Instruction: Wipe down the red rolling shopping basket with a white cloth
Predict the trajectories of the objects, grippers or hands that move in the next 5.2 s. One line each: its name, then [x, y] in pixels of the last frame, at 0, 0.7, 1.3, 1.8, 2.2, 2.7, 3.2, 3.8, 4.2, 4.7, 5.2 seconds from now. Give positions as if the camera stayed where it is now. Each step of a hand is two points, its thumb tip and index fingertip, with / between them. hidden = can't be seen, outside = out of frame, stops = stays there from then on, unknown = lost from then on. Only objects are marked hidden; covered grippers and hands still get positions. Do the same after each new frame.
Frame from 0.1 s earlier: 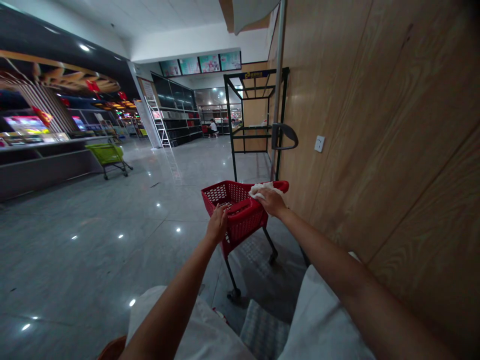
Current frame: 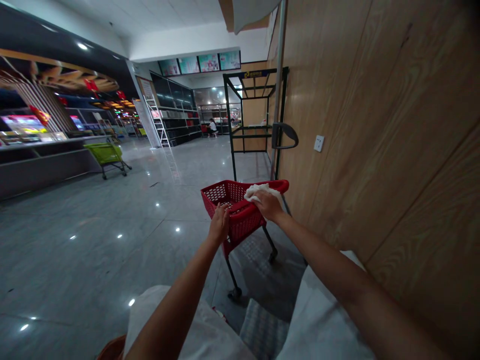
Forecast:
red rolling shopping basket: [240, 210] [248, 209] [257, 208] [258, 203] [259, 199] [258, 201] stops
white cloth: [259, 192] [283, 199] [297, 201] [293, 196] [260, 205] [280, 197] [279, 196] [258, 204] [272, 201] [273, 199] [255, 209]
left hand: [227, 211]/[231, 206] [276, 218]/[269, 204] [255, 217]/[251, 207] [238, 216]/[239, 206] [239, 218]/[241, 208] [240, 216]/[239, 209] [234, 217]/[237, 209] [235, 217]/[236, 210] [239, 217]/[240, 210] [233, 217]/[236, 212] [236, 219]/[237, 214]
right hand: [251, 201]/[249, 199] [276, 207]/[272, 203] [277, 203]/[275, 200] [281, 201]/[276, 196] [249, 208]/[244, 205] [266, 202]/[264, 198] [272, 200]/[266, 197] [253, 207]/[247, 203] [261, 205]/[257, 201] [267, 205]/[262, 200] [243, 210]/[241, 209]

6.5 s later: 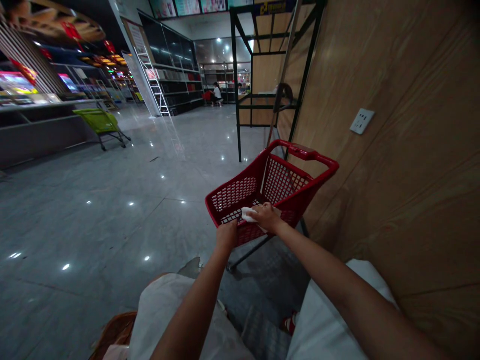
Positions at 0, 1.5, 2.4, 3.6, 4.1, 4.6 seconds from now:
red rolling shopping basket: [263, 200] [250, 218] [248, 215] stops
white cloth: [255, 214] [275, 247] [269, 244] [269, 247] [273, 244] [284, 240]
left hand: [240, 228]/[236, 227] [251, 259]/[251, 256] [256, 257]/[257, 253] [256, 260]/[257, 253] [239, 259]/[244, 242] [243, 256]/[248, 247]
right hand: [255, 219]/[246, 214] [279, 256]/[268, 241] [268, 255]/[257, 243] [268, 260]/[257, 248] [269, 258]/[259, 246] [285, 254]/[274, 241]

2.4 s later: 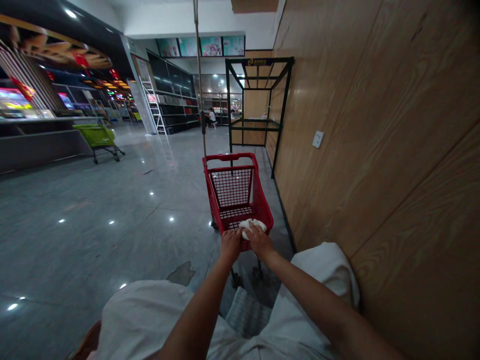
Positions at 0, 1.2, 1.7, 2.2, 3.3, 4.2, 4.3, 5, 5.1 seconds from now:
white cloth: [252, 227] [252, 229] [255, 226] [264, 223] [264, 225] [265, 229] [269, 228] [283, 223] [274, 220]
left hand: [241, 236]/[242, 235] [242, 239]/[243, 235] [228, 239]/[233, 227] [232, 238]/[236, 231] [237, 238]/[242, 230] [249, 236]/[254, 224] [257, 238]/[261, 225] [232, 219]/[230, 215] [233, 219]/[231, 216]
right hand: [251, 235]/[243, 227] [251, 240]/[243, 231] [252, 237]/[244, 229] [264, 233]/[256, 224] [269, 235]/[258, 226] [266, 234]/[258, 227] [272, 233]/[264, 226] [279, 234]/[271, 222] [269, 232]/[262, 219]

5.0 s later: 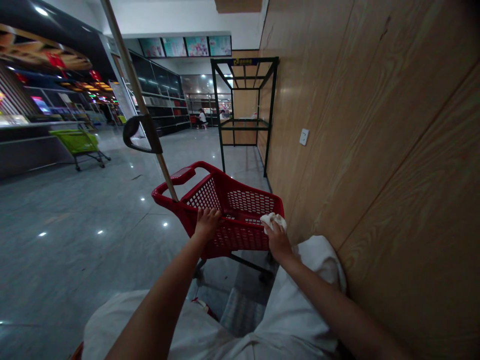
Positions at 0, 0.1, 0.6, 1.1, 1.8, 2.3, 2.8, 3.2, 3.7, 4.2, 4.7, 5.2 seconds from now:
red rolling shopping basket: [227, 212] [226, 212] [226, 213] [228, 214] [228, 214] [229, 214] [230, 215] [230, 216] [232, 217] [230, 215] [238, 207] [246, 201]
white cloth: [273, 221] [264, 219] [270, 223] [255, 228] [243, 226] [265, 227] [240, 223] [270, 224] [210, 214] [238, 220] [231, 202] [243, 199]
left hand: [223, 220]/[220, 217] [224, 221]/[221, 218] [225, 221]/[222, 218] [223, 222]/[221, 219] [226, 223]/[222, 218] [229, 223]/[226, 218] [228, 224]/[227, 217] [212, 220]/[212, 205] [193, 215]/[183, 201] [191, 211]/[183, 201] [219, 211]/[214, 200] [225, 210]/[220, 203]
right hand: [269, 232]/[261, 222] [260, 231]/[252, 219] [269, 229]/[268, 221] [251, 231]/[246, 223] [233, 224]/[227, 218] [265, 230]/[261, 219] [239, 224]/[233, 217] [271, 228]/[265, 221] [209, 219]/[202, 211] [237, 223]/[231, 216] [226, 207]/[218, 200] [236, 212]/[230, 198]

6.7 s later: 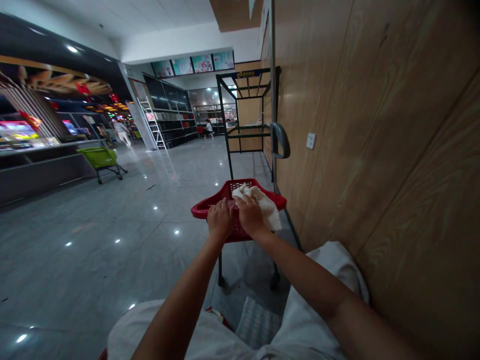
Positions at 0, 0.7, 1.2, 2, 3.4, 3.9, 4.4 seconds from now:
white cloth: [257, 203] [255, 196] [261, 194] [270, 191] [276, 192] [290, 191] [275, 207]
left hand: [232, 205]/[225, 198] [233, 205]/[231, 208] [244, 206]/[242, 208] [247, 209]/[245, 211] [263, 219]/[256, 203] [245, 219]/[243, 206] [240, 232]/[237, 217]
right hand: [239, 203]/[232, 195] [242, 202]/[234, 197] [249, 201]/[241, 196] [268, 199]/[259, 192] [273, 197]/[267, 194] [287, 200]/[279, 196] [260, 213]/[252, 208]

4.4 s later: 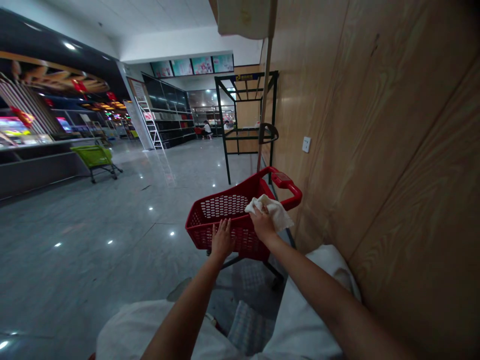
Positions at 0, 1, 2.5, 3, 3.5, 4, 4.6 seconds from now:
white cloth: [270, 210] [245, 220] [247, 223] [272, 209] [228, 228] [267, 210] [272, 208]
left hand: [235, 236]/[231, 219] [211, 244]/[212, 239] [215, 241]/[217, 238] stops
right hand: [254, 216]/[247, 210] [242, 229]/[235, 227] [235, 231]/[233, 221] [272, 214]/[263, 211] [227, 236]/[221, 231] [267, 217]/[260, 213] [274, 216]/[266, 212]

